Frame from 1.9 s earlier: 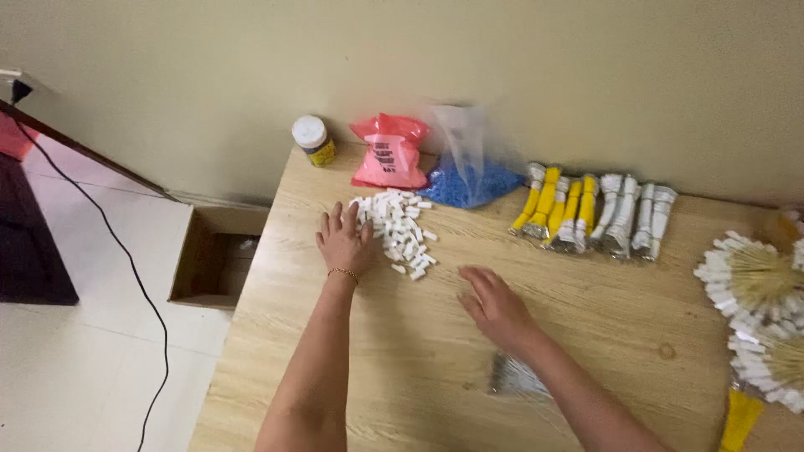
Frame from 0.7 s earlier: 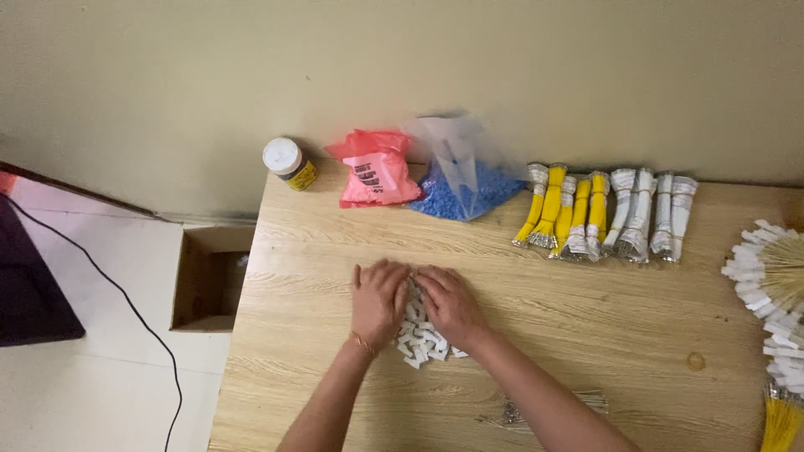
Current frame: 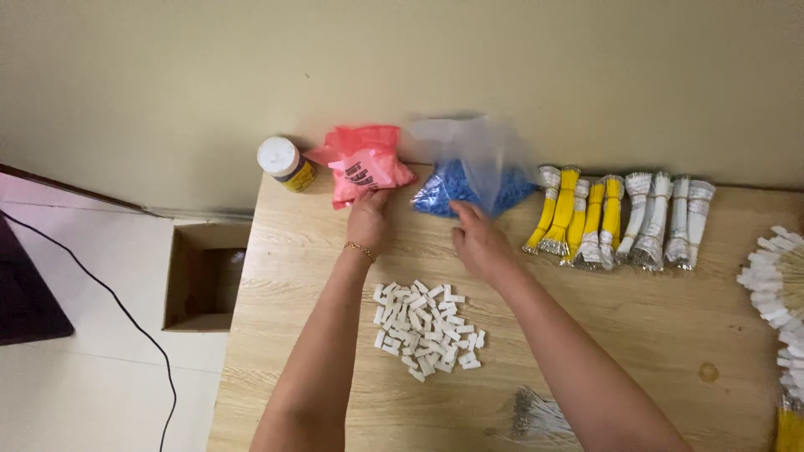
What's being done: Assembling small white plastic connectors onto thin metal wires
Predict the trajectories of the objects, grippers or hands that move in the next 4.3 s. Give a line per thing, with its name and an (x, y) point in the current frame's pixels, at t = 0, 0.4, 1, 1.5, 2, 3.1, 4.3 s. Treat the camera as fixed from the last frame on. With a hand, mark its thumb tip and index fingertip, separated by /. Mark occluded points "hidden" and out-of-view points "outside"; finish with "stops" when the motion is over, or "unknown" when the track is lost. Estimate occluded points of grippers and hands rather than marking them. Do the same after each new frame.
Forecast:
white plastic connector: hidden hidden hidden hidden hidden (515, 355) (537, 430)
thin white wire: hidden hidden hidden hidden hidden (552, 382) outside
left hand: (379, 204)/(397, 189) (382, 197)/(326, 176) (423, 257)/(412, 229) (494, 363)/(505, 340) (487, 364)/(488, 351) (514, 366)/(511, 354) (523, 430)/(533, 411)
right hand: (456, 233)/(450, 202) (541, 341)/(535, 325) (587, 402)/(579, 384) (561, 412)/(555, 398) (560, 411)/(560, 408) (566, 398)/(566, 391) outside

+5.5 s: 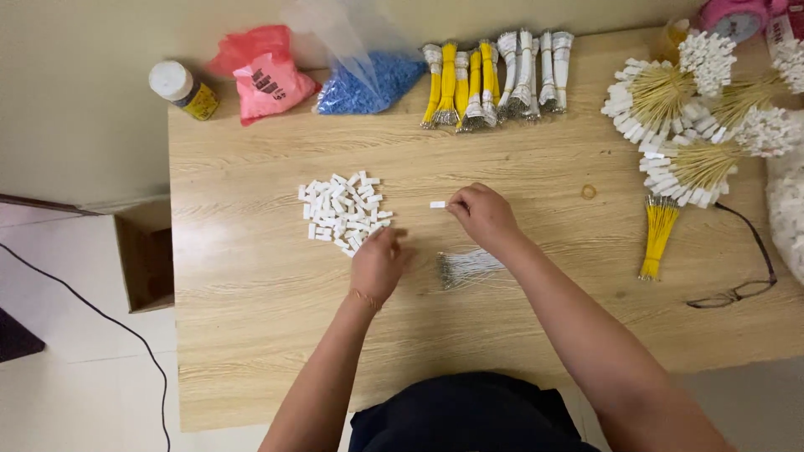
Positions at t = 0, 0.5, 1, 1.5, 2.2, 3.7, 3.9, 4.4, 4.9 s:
white plastic connector: hidden hidden hidden (443, 238) (445, 239) (445, 220) stops
thin white wire: (455, 205) (471, 207) hidden hidden hidden hidden hidden hidden hidden
thin white wire: hidden hidden (455, 229) (462, 243) (458, 243) (469, 204) (469, 204) hidden hidden
left hand: (414, 253)/(406, 235) (407, 259)/(400, 254) (430, 234)/(433, 224) (437, 238)/(443, 229) (436, 235)/(441, 230) (399, 241)/(396, 236) (404, 236)/(398, 231) (425, 243)/(424, 235) (443, 235)/(447, 232)
right hand: (450, 208)/(453, 206) (446, 250)/(454, 248) (461, 233)/(456, 228) (476, 248)/(471, 247) (466, 247)/(465, 243) (457, 257)/(461, 255) (461, 262)/(462, 258) (478, 231)/(476, 228) (475, 245)/(472, 239)

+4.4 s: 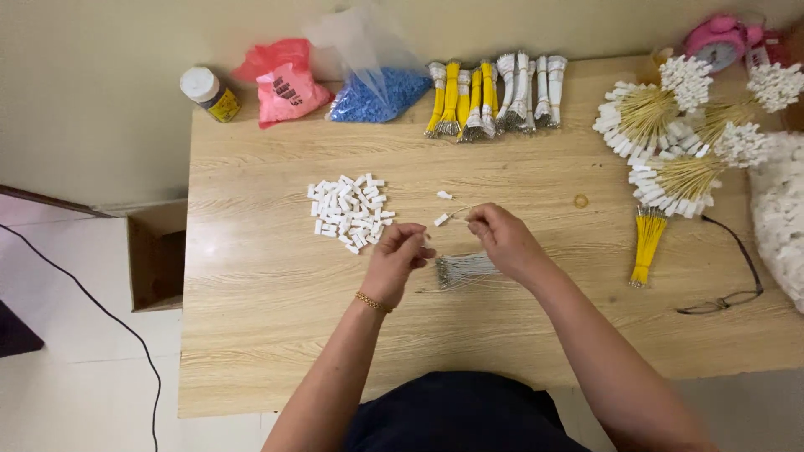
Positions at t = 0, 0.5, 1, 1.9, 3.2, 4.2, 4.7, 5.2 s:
white plastic connector: hidden hidden hidden (442, 222) (437, 220) (439, 228) (447, 208) (450, 201)
left hand: (422, 235)/(421, 229) (439, 227)/(443, 225) (445, 227)/(449, 227) (430, 221)/(435, 210) (431, 225)/(432, 204) (434, 231)/(438, 215) (386, 224)/(386, 218) (411, 236)/(406, 228)
right hand: (471, 225)/(470, 222) (467, 233)/(464, 228) (461, 222)/(458, 222) (464, 229)/(470, 228) (468, 227)/(469, 225) (458, 232)/(459, 233) (470, 216)/(469, 218) (453, 225)/(455, 221)

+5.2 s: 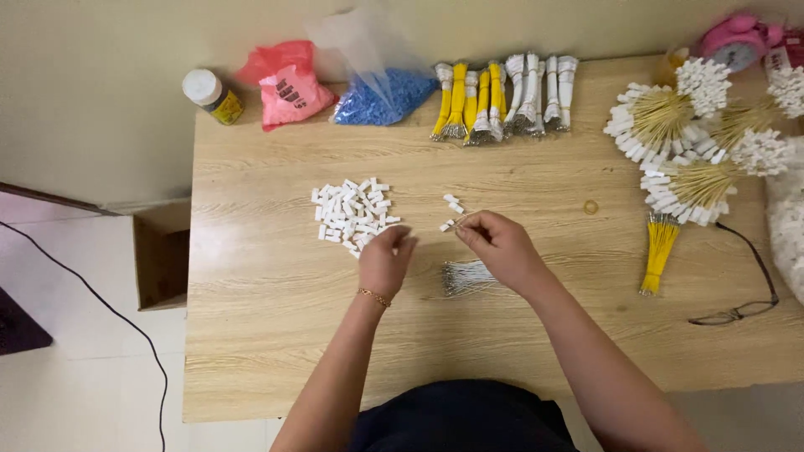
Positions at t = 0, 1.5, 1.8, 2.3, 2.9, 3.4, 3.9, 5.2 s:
white plastic connector: hidden (454, 233) (457, 236) (454, 236) (447, 219) (443, 205) stops
few thin white wires: (467, 226) (492, 235) (487, 238) (476, 233) (466, 218) (472, 215) (480, 234) (473, 237)
left hand: (417, 242)/(412, 233) (446, 237)/(452, 221) (449, 238)/(454, 227) (447, 237)/(452, 229) (400, 226)/(396, 214) (400, 218)/(398, 211) (453, 238)/(446, 216) (442, 235)/(445, 224)
right hand: (460, 233)/(463, 229) (481, 238)/(480, 240) (478, 239)/(478, 244) (469, 238)/(470, 244) (466, 221)/(463, 226) (482, 221)/(474, 196) (476, 241)/(476, 233) (472, 239)/(471, 238)

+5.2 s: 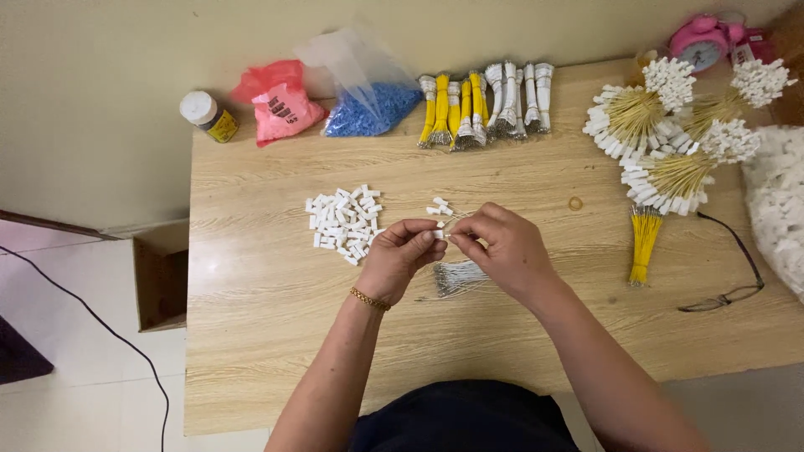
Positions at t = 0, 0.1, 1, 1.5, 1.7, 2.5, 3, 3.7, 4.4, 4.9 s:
loose bundle of white wires: (465, 277) (465, 277) (465, 277) (465, 277) (465, 277) (477, 292) (466, 300) stops
small bunch of white wires: hidden hidden hidden hidden hidden (480, 239) (473, 243) (455, 246) (476, 233) (458, 242)
left hand: (430, 236)/(433, 226) (430, 234)/(431, 224) (428, 228)/(422, 216) (393, 262)/(385, 240) (410, 262)/(409, 249) (448, 310)/(456, 287) (391, 235)/(388, 234) (393, 242)/(394, 238) (423, 255)/(426, 249) (434, 246)/(434, 239)
right hand: (456, 237)/(455, 235) (458, 234)/(452, 234) (449, 225)/(449, 223) (457, 276)/(460, 262) (458, 276)/(461, 271) (481, 243)/(479, 240) (465, 248)/(469, 244) (449, 255)/(454, 251) (467, 241)/(467, 240) (446, 247)/(445, 242)

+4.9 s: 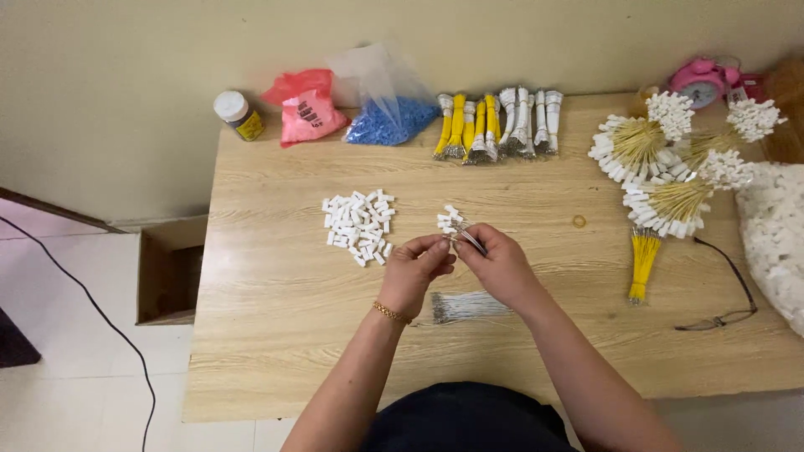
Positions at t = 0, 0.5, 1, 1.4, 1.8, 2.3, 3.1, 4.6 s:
white plastic connector: hidden hidden hidden hidden (463, 249) (462, 258) (455, 259) (482, 267)
small bunch of white wires: (471, 241) (491, 260) (490, 267) (509, 264) (497, 268) (496, 272) (473, 265) (492, 232)
left hand: (446, 246)/(446, 240) (460, 260)/(459, 252) (464, 264)/(463, 258) (464, 260)/(469, 247) (453, 251)/(456, 236) (448, 247)/(454, 254) (447, 248)/(447, 262) (408, 277)/(403, 273)
right hand: (459, 245)/(459, 240) (474, 260)/(475, 258) (474, 271)/(474, 266) (491, 267)/(491, 262) (489, 272)/(487, 272) (480, 276)/(487, 277) (472, 270)/(472, 266) (485, 236)/(483, 233)

